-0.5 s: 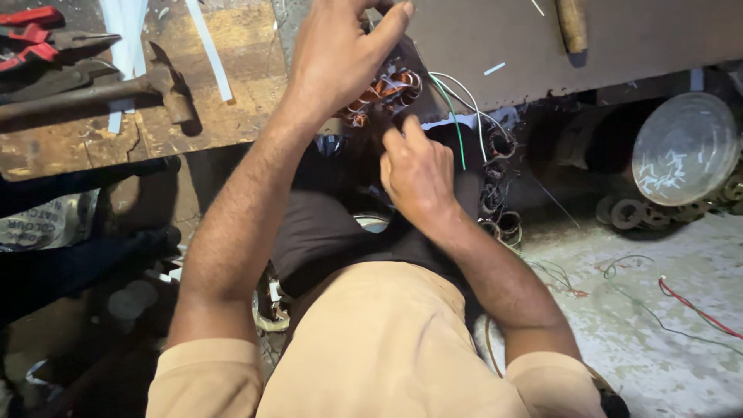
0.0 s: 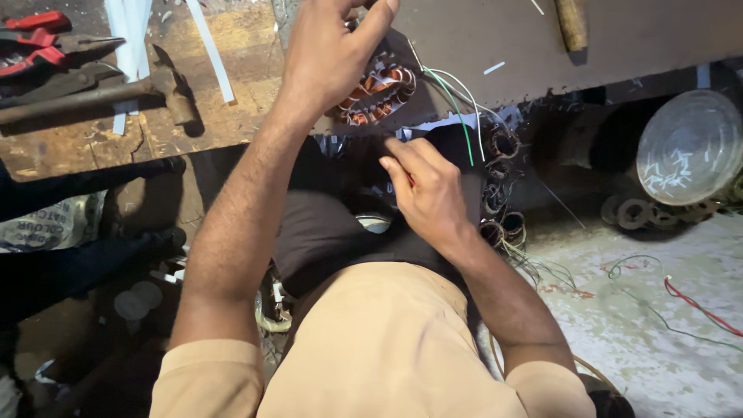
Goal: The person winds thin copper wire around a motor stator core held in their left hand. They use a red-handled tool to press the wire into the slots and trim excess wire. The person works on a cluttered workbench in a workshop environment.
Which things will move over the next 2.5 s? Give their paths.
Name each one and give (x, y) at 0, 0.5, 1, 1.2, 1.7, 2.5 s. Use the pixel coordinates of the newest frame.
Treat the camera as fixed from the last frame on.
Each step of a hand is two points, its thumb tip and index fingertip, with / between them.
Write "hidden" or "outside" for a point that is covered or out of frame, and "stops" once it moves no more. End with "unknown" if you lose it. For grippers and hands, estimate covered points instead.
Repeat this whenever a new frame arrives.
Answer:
left hand: (389, 1)/outside (390, 9)/(386, 5) (387, 8)/(387, 4) (391, 7)/(378, 21) (385, 6)/(374, 21) (384, 6)/(370, 25)
right hand: (386, 158)/(389, 139) (383, 148)/(383, 141) (329, 181)/(376, 174) (323, 177)/(373, 178) (347, 209)/(395, 216) (327, 149)/(368, 169)

